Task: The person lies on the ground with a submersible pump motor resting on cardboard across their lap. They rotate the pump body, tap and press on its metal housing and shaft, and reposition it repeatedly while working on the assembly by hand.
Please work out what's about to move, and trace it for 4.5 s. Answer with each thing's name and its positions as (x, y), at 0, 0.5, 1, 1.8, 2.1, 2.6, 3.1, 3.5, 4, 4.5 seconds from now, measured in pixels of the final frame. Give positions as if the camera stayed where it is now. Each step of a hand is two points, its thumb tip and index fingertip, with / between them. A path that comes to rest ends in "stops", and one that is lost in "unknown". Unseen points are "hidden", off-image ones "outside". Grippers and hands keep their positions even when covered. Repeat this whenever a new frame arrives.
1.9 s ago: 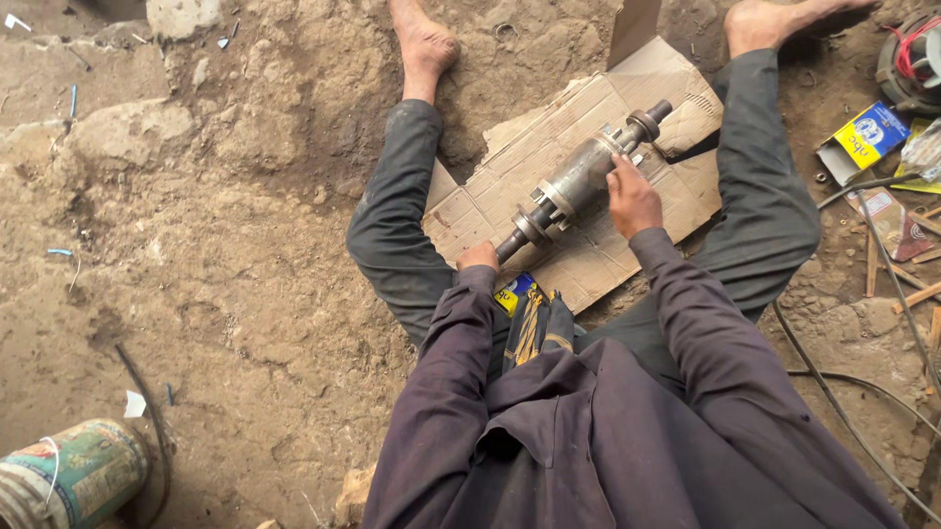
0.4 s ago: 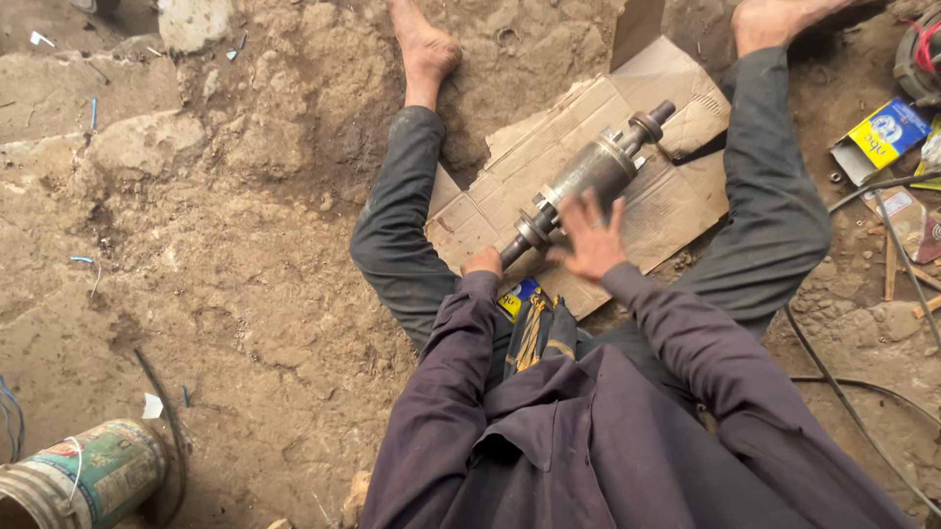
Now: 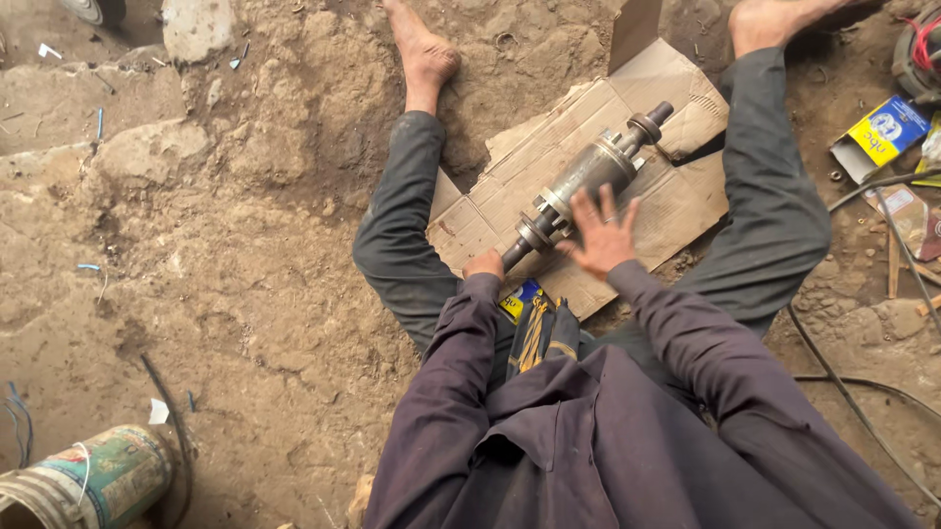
metal motor rotor with shaft: (591, 181) (585, 182) (578, 178) (564, 176) (566, 175) (561, 167) (583, 191) stops
right hand: (561, 226)/(585, 170) (576, 197)/(624, 170) (537, 215)/(570, 171) (543, 190)/(567, 143) (548, 193)/(568, 143) (546, 180)/(558, 124) (584, 228)/(613, 177) (553, 228)/(572, 177) (559, 230)/(582, 181) (542, 223)/(579, 182)

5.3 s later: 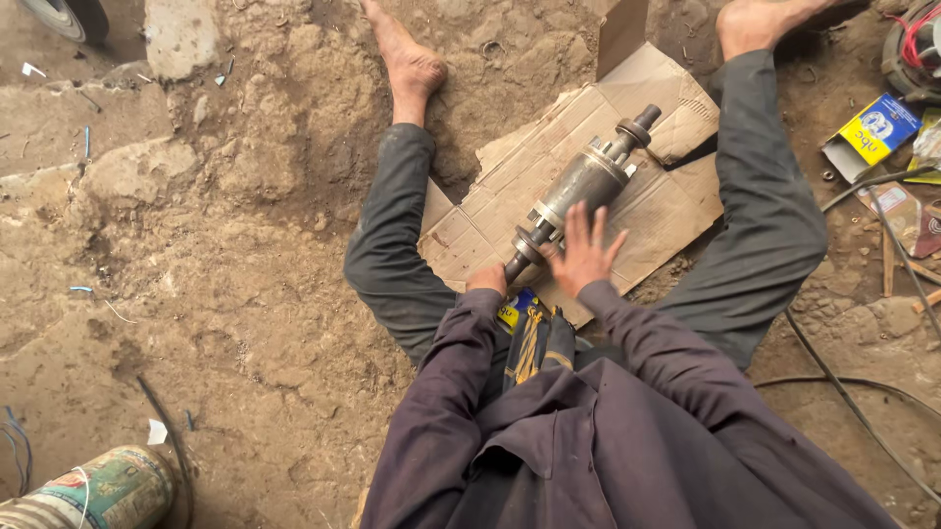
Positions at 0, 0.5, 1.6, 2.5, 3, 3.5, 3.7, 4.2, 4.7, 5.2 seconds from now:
left hand: (504, 270)/(505, 266) (504, 268)/(505, 266) (506, 273)/(505, 265) (506, 277)/(505, 265) (508, 285)/(505, 266) (503, 271)/(502, 265) (503, 273)/(502, 265) (506, 294)/(502, 268) stops

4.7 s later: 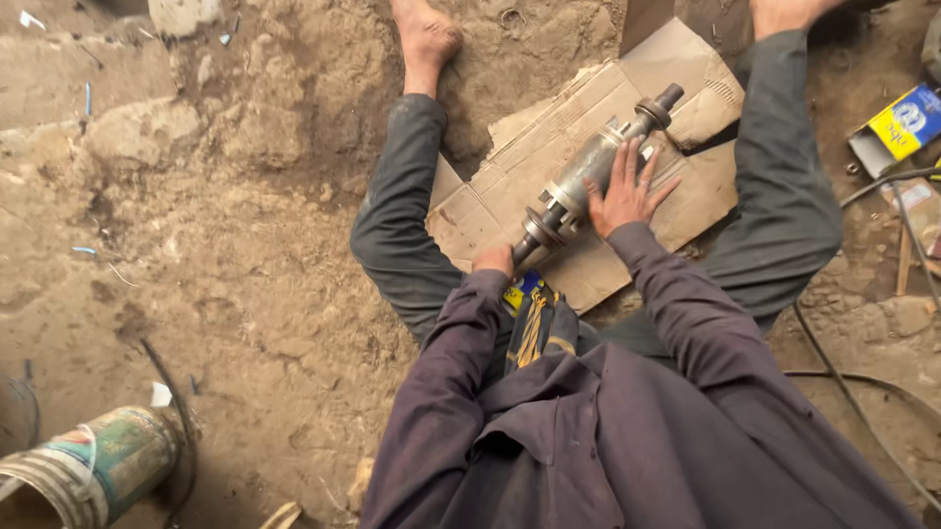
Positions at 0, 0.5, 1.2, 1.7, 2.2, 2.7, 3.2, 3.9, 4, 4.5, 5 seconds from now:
metal motor rotor with shaft: (591, 170) (601, 169) (603, 167) (601, 171) (601, 170) (597, 163) (591, 163) (598, 165) (607, 167) (610, 172) (611, 174)
left hand: (515, 276)/(513, 252) (518, 274)/(514, 250) (521, 268)/(519, 246) (522, 251)/(520, 243) (516, 270)/(513, 247) (517, 263)/(513, 239) (516, 264)/(514, 239) (527, 267)/(523, 241) (528, 270)/(525, 243) (528, 266)/(525, 249) (528, 277)/(524, 249)
right hand: (575, 198)/(609, 158) (564, 216)/(585, 160) (564, 216)/(576, 161) (573, 189)/(601, 139) (563, 212)/(584, 157) (560, 205)/(578, 151) (571, 186)/(595, 132) (574, 195)/(594, 138) (581, 201)/(589, 148) (588, 219)/(613, 167) (589, 235)/(594, 179)

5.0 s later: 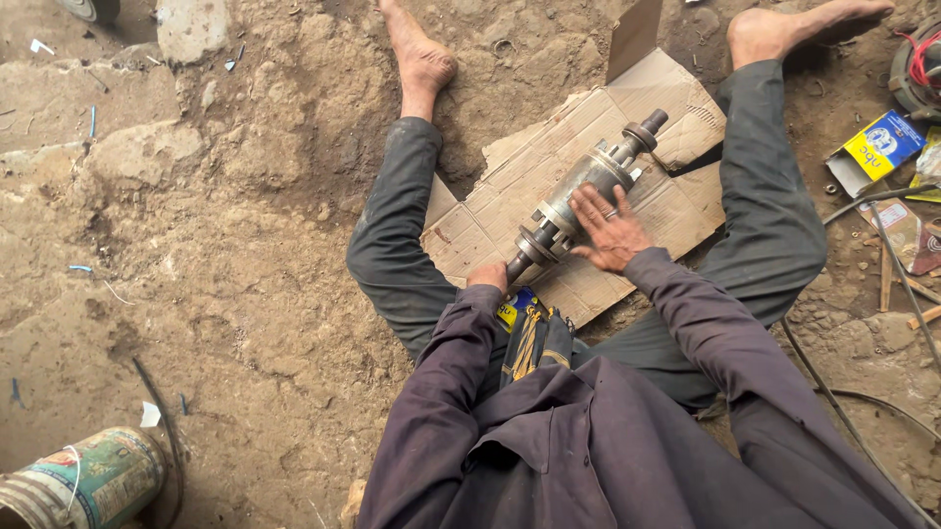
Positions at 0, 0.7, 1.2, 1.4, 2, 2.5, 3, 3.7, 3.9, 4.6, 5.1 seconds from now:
left hand: (509, 293)/(505, 266) (509, 296)/(504, 267) (511, 287)/(508, 266) (511, 291)/(506, 267) (508, 264)/(507, 262) (512, 285)/(511, 268) (514, 275)/(514, 264) (515, 278)/(514, 265) (515, 279)/(515, 266) (514, 286)/(512, 267) (513, 291)/(512, 264)
right hand: (568, 250)/(570, 197) (559, 247)/(566, 190) (554, 234)/(583, 178) (557, 238)/(576, 184) (548, 229)/(591, 180) (556, 218)/(604, 184) (557, 235)/(591, 184) (561, 233)/(581, 178) (551, 229)/(571, 176) (552, 226)/(580, 175) (561, 243)/(583, 186)

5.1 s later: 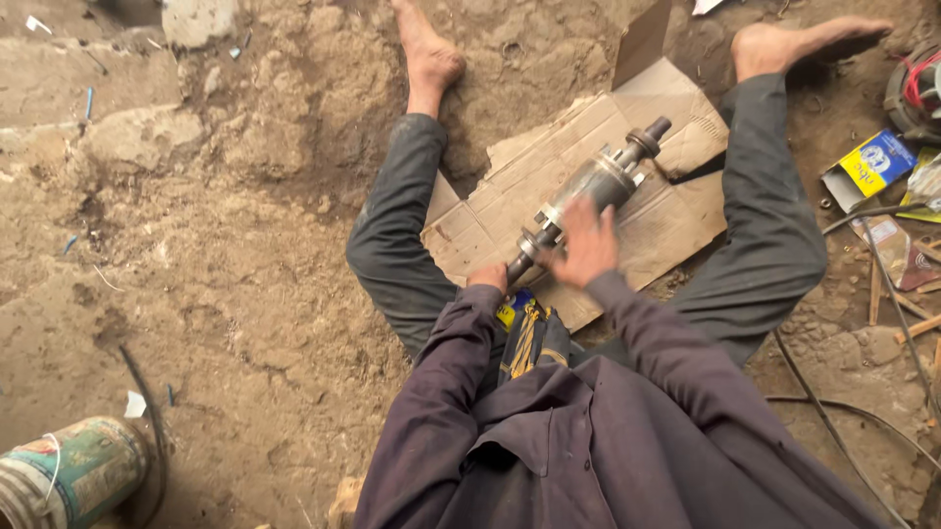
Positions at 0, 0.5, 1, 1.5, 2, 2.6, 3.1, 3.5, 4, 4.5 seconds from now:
left hand: (509, 293)/(509, 266) (507, 292)/(505, 270) (508, 274)/(509, 270) (511, 294)/(508, 273) (510, 295)/(508, 272) (507, 282)/(506, 268) (507, 297)/(503, 272) (507, 296)/(504, 271) (510, 292)/(506, 273) (509, 274)/(507, 267)
right hand: (558, 247)/(583, 191) (547, 236)/(589, 200) (558, 225)/(614, 208) (538, 242)/(584, 207) (553, 235)/(583, 190) (555, 243)/(582, 198) (535, 251)/(556, 198) (564, 224)/(594, 180) (547, 235)/(590, 193) (547, 241)/(578, 197)

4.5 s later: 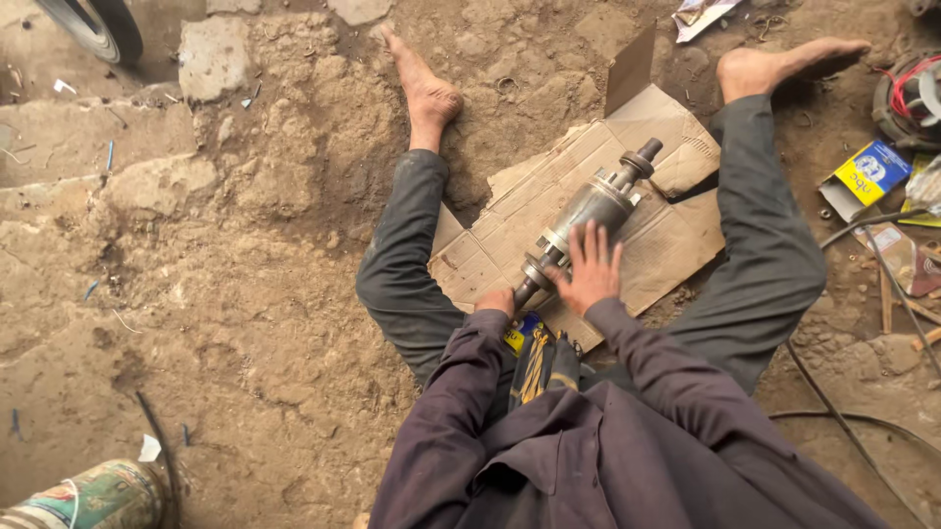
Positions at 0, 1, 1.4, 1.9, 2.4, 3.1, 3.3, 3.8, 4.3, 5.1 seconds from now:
left hand: (514, 298)/(512, 291) (517, 322)/(513, 295) (517, 324)/(511, 294) (513, 302)/(511, 292) (517, 320)/(513, 295) (517, 318)/(515, 297) (517, 293)/(514, 290) (517, 310)/(512, 288) (514, 310)/(512, 292) (523, 302)/(517, 293)
right hand: (550, 263)/(578, 219) (544, 266)/(578, 218) (541, 267)/(570, 219) (546, 255)/(578, 209) (546, 263)/(571, 210) (551, 263)/(573, 213) (561, 244)/(590, 198) (549, 258)/(561, 205) (555, 234)/(575, 186) (562, 243)/(589, 190)

